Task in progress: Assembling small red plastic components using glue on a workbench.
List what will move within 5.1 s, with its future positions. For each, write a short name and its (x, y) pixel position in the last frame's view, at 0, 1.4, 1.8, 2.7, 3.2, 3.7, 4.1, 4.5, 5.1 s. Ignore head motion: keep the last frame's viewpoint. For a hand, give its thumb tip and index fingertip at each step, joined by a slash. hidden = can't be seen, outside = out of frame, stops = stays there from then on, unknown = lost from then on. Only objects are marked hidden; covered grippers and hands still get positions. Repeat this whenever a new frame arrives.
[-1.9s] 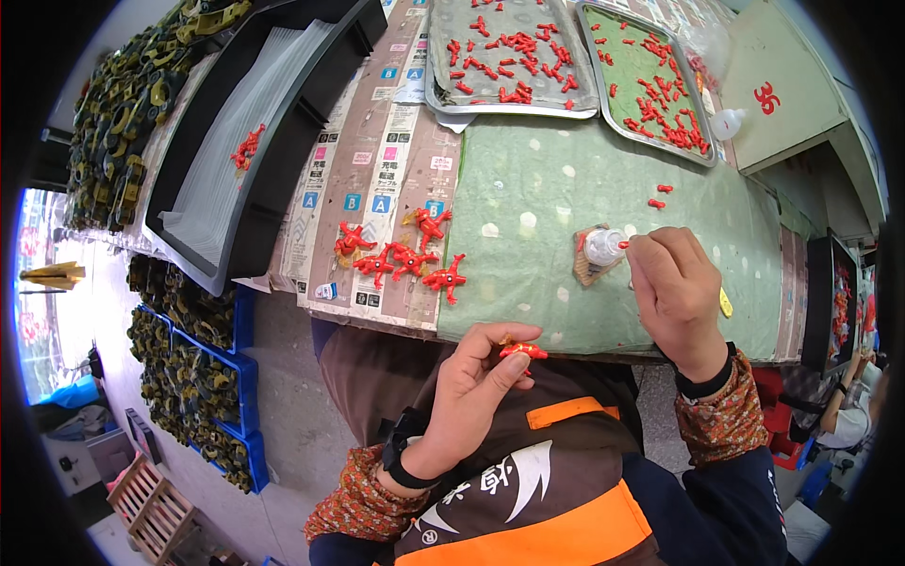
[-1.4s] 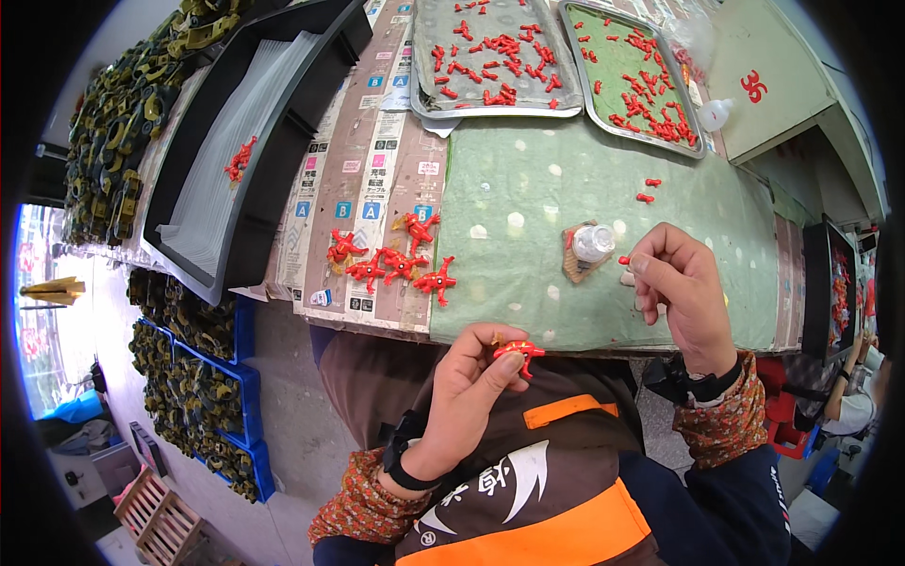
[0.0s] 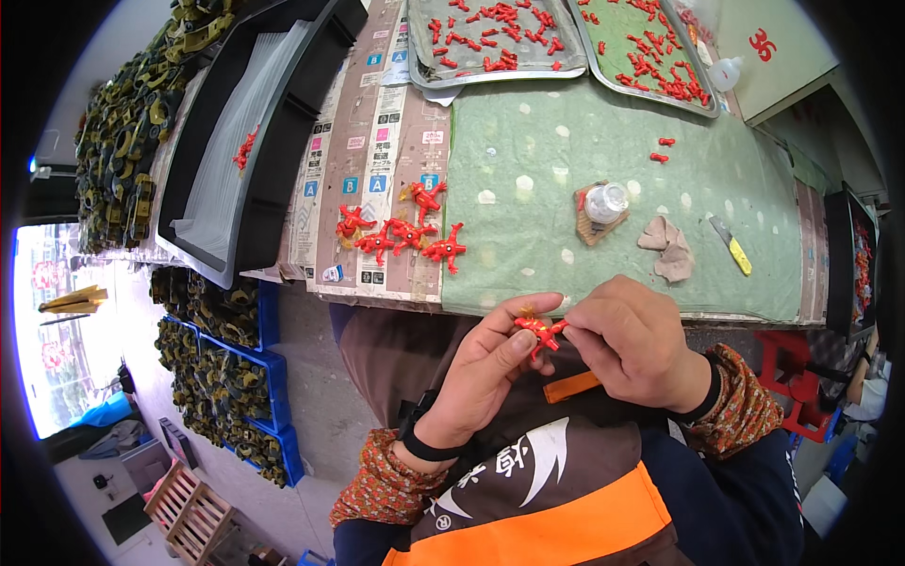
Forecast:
red plastic toy figure: (537, 331) (545, 342) (547, 336) (540, 337) (541, 347) (540, 340) (540, 334) (542, 332) (535, 310)
small red plastic limb: (559, 327) (560, 345) (562, 328) (556, 326) (554, 337) (555, 330) (558, 326) (566, 330) (597, 288)
left hand: (529, 330)/(548, 295) (544, 343)/(553, 326) (535, 331)/(540, 301) (540, 346)/(545, 308) (524, 349)/(538, 319) (527, 347)/(537, 318) (532, 342)/(538, 317) (544, 345)/(543, 323) (544, 322)/(552, 311)
right hand: (574, 330)/(578, 315) (578, 344)/(587, 335) (574, 326)/(582, 319) (569, 326)/(580, 319) (567, 334)/(578, 330) (568, 330)/(576, 326) (571, 326)/(574, 319) (575, 334)/(573, 321) (612, 286)/(617, 280)

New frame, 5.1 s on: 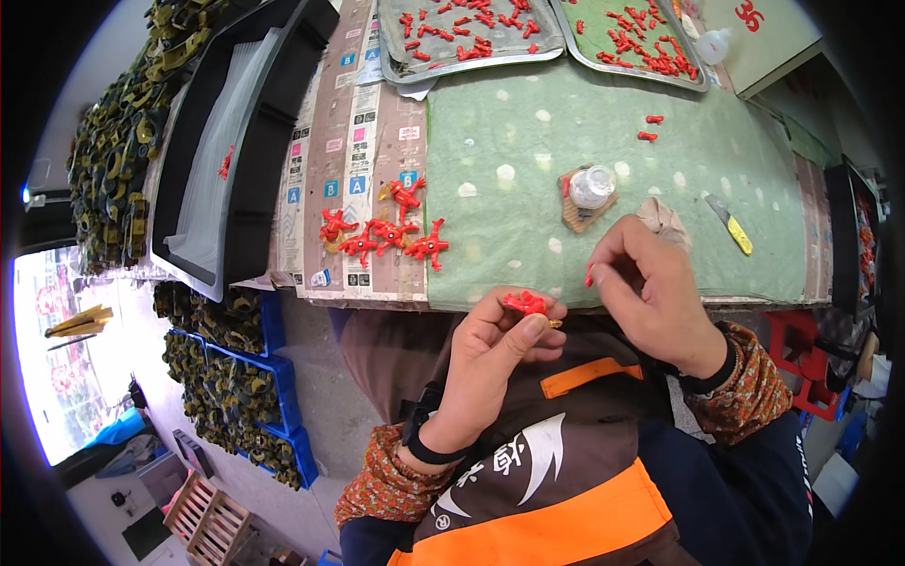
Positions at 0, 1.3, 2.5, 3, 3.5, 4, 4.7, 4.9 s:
red plastic toy figure: (526, 303) (538, 313) stops
small red plastic limb: (590, 277) (618, 258) (562, 321) stops
left hand: (535, 316)/(543, 304) (543, 326)/(551, 301) (528, 329)/(545, 314) (534, 332)/(548, 317) (538, 334)/(549, 316) stops
right hand: (606, 274)/(610, 268) (636, 264)/(640, 253) (586, 324)/(584, 314) (586, 329)/(588, 320) (583, 332)/(583, 317) (578, 331)/(578, 316) (574, 319)/(574, 315) (573, 318)/(573, 312)

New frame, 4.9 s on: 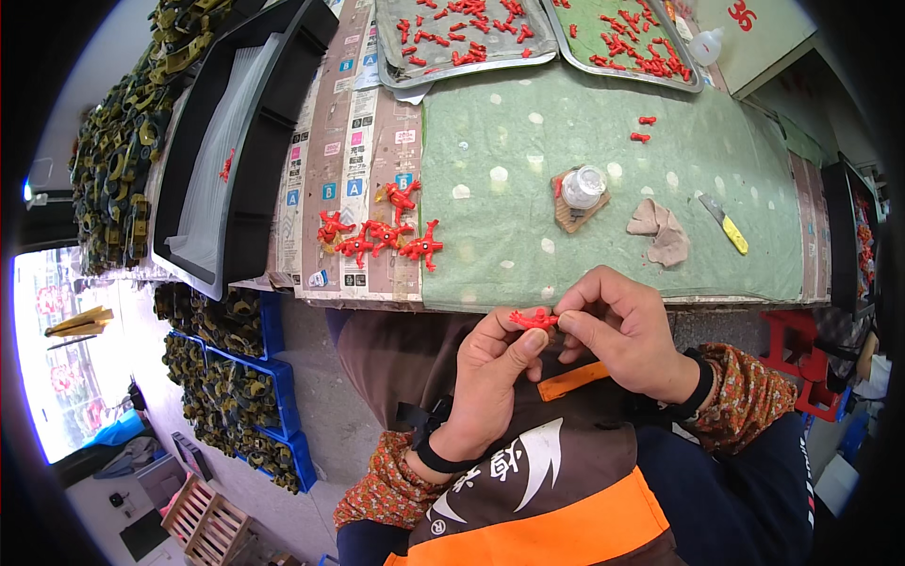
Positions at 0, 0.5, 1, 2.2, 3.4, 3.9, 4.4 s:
red plastic toy figure: (532, 318) (534, 320) (535, 318) (534, 319) (526, 324) (522, 325) (532, 343)
left hand: (537, 332)/(541, 318) (537, 331)/(543, 320) (537, 329)/(544, 324) (536, 328)/(541, 325) (518, 336)/(531, 330) (516, 339)/(527, 332) (532, 352)/(515, 332)

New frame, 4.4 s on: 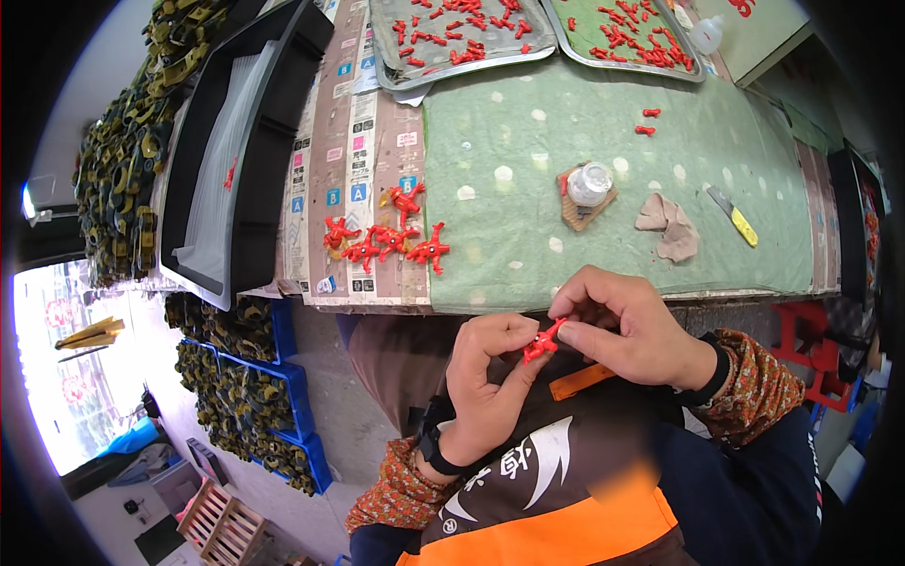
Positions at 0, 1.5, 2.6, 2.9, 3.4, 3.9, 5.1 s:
red plastic toy figure: (542, 344) (454, 295) hidden hidden hidden hidden hidden
small red plastic limb: (559, 324) (477, 275) hidden hidden hidden hidden hidden
left hand: (542, 352)/(525, 333) (465, 300)/(446, 285) (383, 259)/(366, 239) (358, 282)/(345, 269) (364, 278)/(346, 266) (401, 279)/(393, 264) (439, 275)/(435, 256)
right hand: (565, 334)/(563, 317) (593, 312)/(584, 294) (792, 97)/(791, 88) (778, 74)/(779, 72) (721, 25)/(721, 22) (707, 28)/(699, 7) (746, 146)/(746, 130)

